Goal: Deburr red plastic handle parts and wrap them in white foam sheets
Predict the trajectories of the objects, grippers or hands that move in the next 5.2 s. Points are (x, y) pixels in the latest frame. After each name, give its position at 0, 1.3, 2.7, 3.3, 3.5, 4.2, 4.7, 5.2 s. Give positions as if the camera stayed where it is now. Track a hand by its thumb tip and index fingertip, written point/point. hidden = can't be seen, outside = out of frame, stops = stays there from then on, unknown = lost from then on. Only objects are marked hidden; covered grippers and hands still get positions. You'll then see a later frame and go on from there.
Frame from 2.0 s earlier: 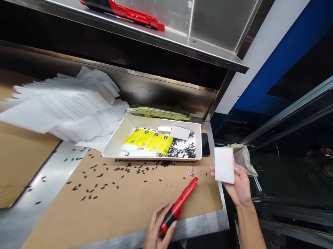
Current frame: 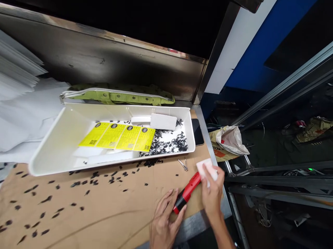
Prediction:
white sanding sponge: (207, 171) (203, 167) (190, 200) (210, 182) (210, 185) (205, 191) (197, 190) (206, 183)
left hand: (182, 207)/(178, 191) (181, 205)/(177, 193) (177, 208)/(165, 192) (193, 197)/(185, 184) (191, 190)/(190, 184) (190, 191)/(190, 183) (187, 193)/(179, 170) (190, 190)/(190, 180)
right hand: (201, 185)/(200, 172) (199, 181)/(197, 170) (192, 197)/(190, 183) (208, 190)/(205, 176) (207, 193)/(204, 179) (206, 196)/(199, 182) (201, 196)/(191, 187) (208, 188)/(199, 178)

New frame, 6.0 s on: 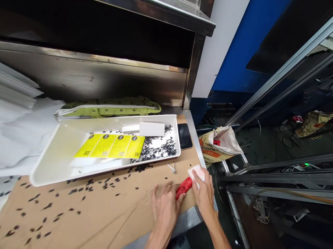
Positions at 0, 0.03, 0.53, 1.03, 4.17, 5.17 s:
red and black plastic handle: (183, 188) (183, 189) (174, 204) outside outside (155, 205)
white sanding sponge: (196, 175) (197, 178) (214, 173) (159, 144) (152, 163) (154, 151)
left hand: (179, 193)/(179, 188) (179, 193)/(179, 189) (179, 195)/(178, 195) outside outside/(190, 247) (149, 211)/(155, 202)
right hand: (197, 188)/(192, 177) (196, 189)/(192, 177) (214, 173)/(213, 162) (153, 152)/(152, 140) (234, 233)/(212, 238) (173, 160)/(172, 145)

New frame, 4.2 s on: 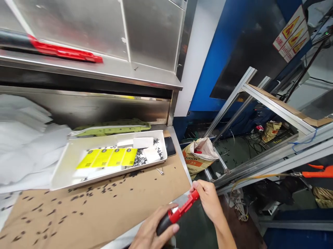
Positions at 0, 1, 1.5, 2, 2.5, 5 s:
red and black plastic handle: (178, 212) (146, 200) (149, 202) (148, 203) hidden (233, 213)
white sanding sponge: (150, 155) (151, 149) (159, 175) (156, 177) (158, 182) hidden
orange air blow gun: (317, 172) hidden hidden hidden hidden outside
left hand: (171, 220)/(174, 208) (142, 203)/(146, 199) (145, 207)/(146, 197) (144, 210)/(146, 196) unknown
right hand: (193, 180)/(186, 194) (160, 161)/(159, 151) (165, 191)/(162, 182) (164, 192)/(158, 184) (166, 190)/(161, 182) outside

